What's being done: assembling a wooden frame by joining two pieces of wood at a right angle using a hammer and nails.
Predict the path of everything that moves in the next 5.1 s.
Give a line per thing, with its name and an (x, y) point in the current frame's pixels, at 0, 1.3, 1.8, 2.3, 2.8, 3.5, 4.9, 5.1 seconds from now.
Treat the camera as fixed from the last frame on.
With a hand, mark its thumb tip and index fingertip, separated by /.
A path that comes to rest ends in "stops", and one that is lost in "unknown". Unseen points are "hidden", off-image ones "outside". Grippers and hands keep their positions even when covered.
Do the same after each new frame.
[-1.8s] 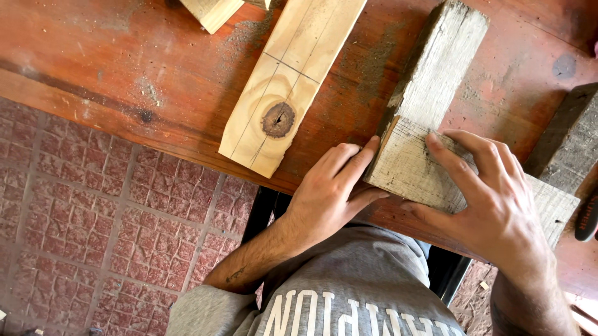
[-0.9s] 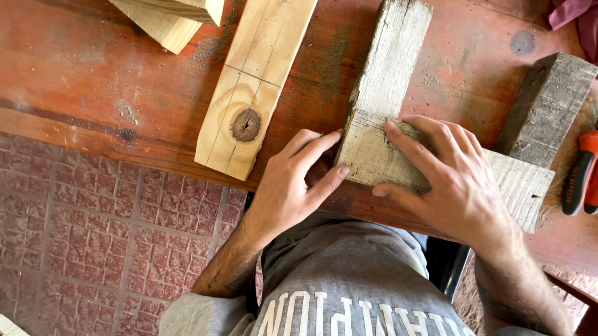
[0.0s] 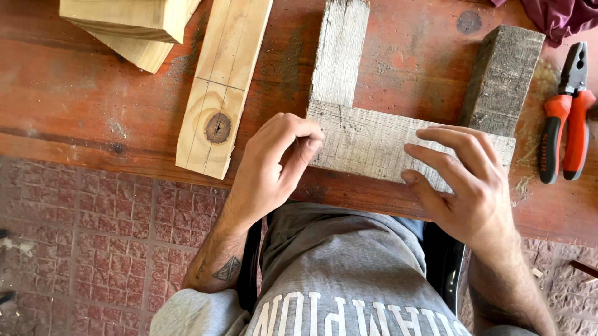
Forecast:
ball-peen hammer with yellow handle: hidden outside outside outside outside (482, 151) (401, 166) (384, 169)
left hand: (317, 140)/(318, 142) (332, 153)/(331, 152) (331, 154)/(329, 153) (332, 153)/(328, 152) (340, 153)/(338, 153) (338, 157)/(335, 157) stops
right hand: (406, 168)/(409, 149) (427, 170)/(429, 154) (427, 169)/(429, 152) (429, 168)/(432, 152) outside (490, 182)/(500, 174) (426, 198)/(436, 180) (417, 198)/(427, 181)

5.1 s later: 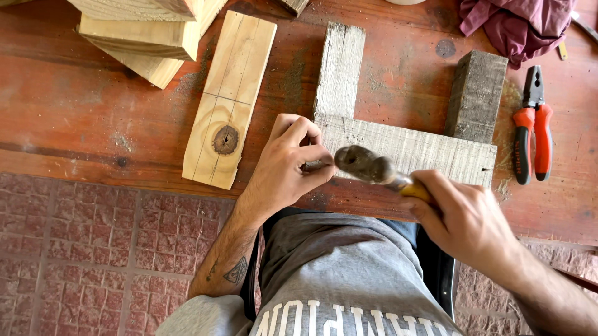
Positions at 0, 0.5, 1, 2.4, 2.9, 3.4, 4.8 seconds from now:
ball-peen hammer with yellow handle: (381, 173) (394, 168) (417, 159) (389, 167) (412, 166) (396, 165) (439, 143)
left hand: (339, 163)/(330, 163) (338, 162)/(332, 161) (338, 164)/(338, 161) (337, 165)/(332, 163) (323, 164)/(327, 103) (316, 184)/(344, 109) (322, 159)/(320, 153)
right hand: (410, 201)/(416, 186) (411, 200)/(420, 184) (436, 196)/(452, 186) (415, 200)/(421, 184) (435, 199)/(442, 182) (428, 199)/(434, 184) (443, 175)/(457, 167)

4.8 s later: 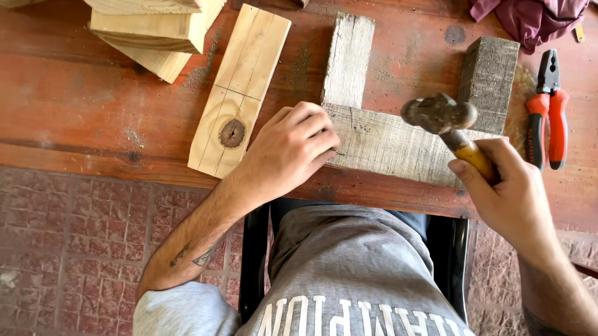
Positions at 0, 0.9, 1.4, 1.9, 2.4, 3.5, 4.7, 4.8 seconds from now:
ball-peen hammer with yellow handle: (451, 133) (423, 159) (398, 161) (412, 154) (411, 153) (439, 135) (435, 139) (435, 140)
left hand: (333, 152)/(330, 146) (347, 155)/(343, 154) (347, 154)/(342, 155) (345, 159)/(342, 146) (324, 170)/(342, 96) (326, 181)/(326, 94) (324, 180)/(328, 95) (328, 176)/(329, 98)
right hand: (456, 166)/(470, 159) (440, 190)/(449, 175) (431, 193)/(434, 173) (435, 187)/(443, 173) (436, 185)/(445, 167) (458, 168)/(463, 162) (453, 172)/(459, 166) (453, 172)/(460, 166)

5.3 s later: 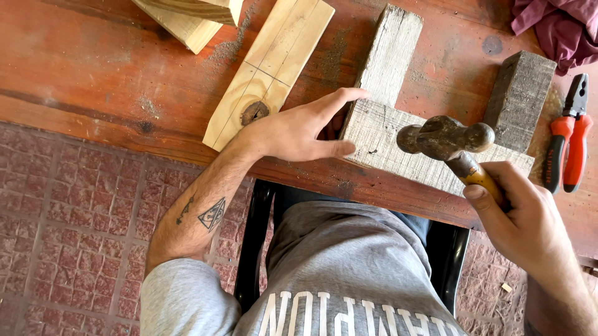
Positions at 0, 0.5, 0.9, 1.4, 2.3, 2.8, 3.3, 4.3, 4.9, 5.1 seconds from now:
weathered pale flat plank: (436, 152) (437, 153) (435, 152) (433, 154) (436, 154) (435, 153) (440, 156) (442, 161) stops
ball-peen hammer with yellow handle: (456, 156) (458, 156) (448, 171) (501, 165) (430, 159) (519, 147) (415, 163) (469, 155) (548, 162) (574, 165)
left hand: (356, 151)/(369, 96) (355, 167)/(373, 96) (350, 170)/(379, 97) (350, 168)/(379, 96) (354, 169)/(382, 96) (349, 168)/(379, 96) (355, 170)/(382, 95) (354, 169)/(383, 94) (355, 174)/(374, 98) (345, 179)/(367, 102)
right hand: (473, 189)/(479, 182) (474, 189)/(479, 183) (467, 200)/(477, 190) (475, 201)/(486, 160) (455, 193)/(462, 186) (501, 192)/(503, 177) (449, 189)/(455, 182) (491, 185)/(505, 163) unknown

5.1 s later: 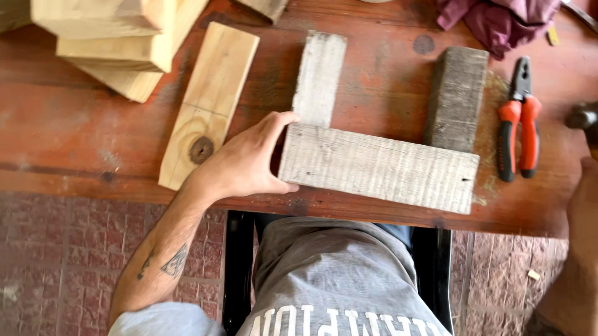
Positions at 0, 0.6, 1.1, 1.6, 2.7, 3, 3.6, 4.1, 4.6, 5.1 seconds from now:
weathered pale flat plank: (378, 168) (386, 162) (371, 161) (371, 162) (368, 158) (367, 159) (375, 157) (380, 160) (379, 157) (376, 156)
ball-peen hammer with yellow handle: (517, 149) outside stops
left hand: (292, 196)/(297, 121) (332, 208)/(335, 110) (420, 209)/(446, 127) (408, 205)/(445, 134) (415, 207)/(447, 131) (415, 207)/(448, 129) (408, 215)/(451, 125) (315, 168)/(312, 95) (301, 190)/(307, 107) (293, 196)/(296, 105)

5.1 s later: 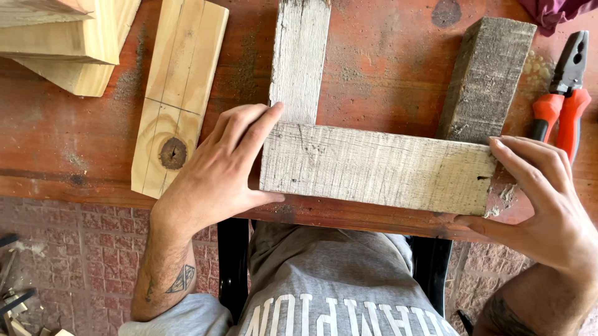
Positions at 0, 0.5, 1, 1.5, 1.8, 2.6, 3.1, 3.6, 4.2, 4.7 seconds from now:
weathered pale flat plank: (377, 169) (373, 170) (366, 171) (367, 184) (366, 217) (382, 169) (377, 175) (378, 176) (369, 168) (374, 173)
white painted wood block: (299, 60) (295, 67) (290, 68) (299, 67) (291, 89) (297, 68) stops
left hand: (281, 205)/(280, 106) (276, 199)/(258, 148) (271, 200)/(259, 163) (267, 156)/(268, 118) (265, 186)/(240, 114) (290, 206)/(279, 124) (281, 212)/(277, 125) (304, 219)/(289, 123) (427, 217)/(463, 142) (424, 218)/(466, 148)
right hand: (466, 214)/(497, 143) (468, 217)/(492, 135) (452, 214)/(476, 138) (417, 221)/(440, 162) (409, 234)/(441, 214) (430, 210)/(445, 146) (426, 209)/(441, 148) (517, 189)/(539, 120) (459, 81)/(527, 10) (458, 80)/(530, 4)

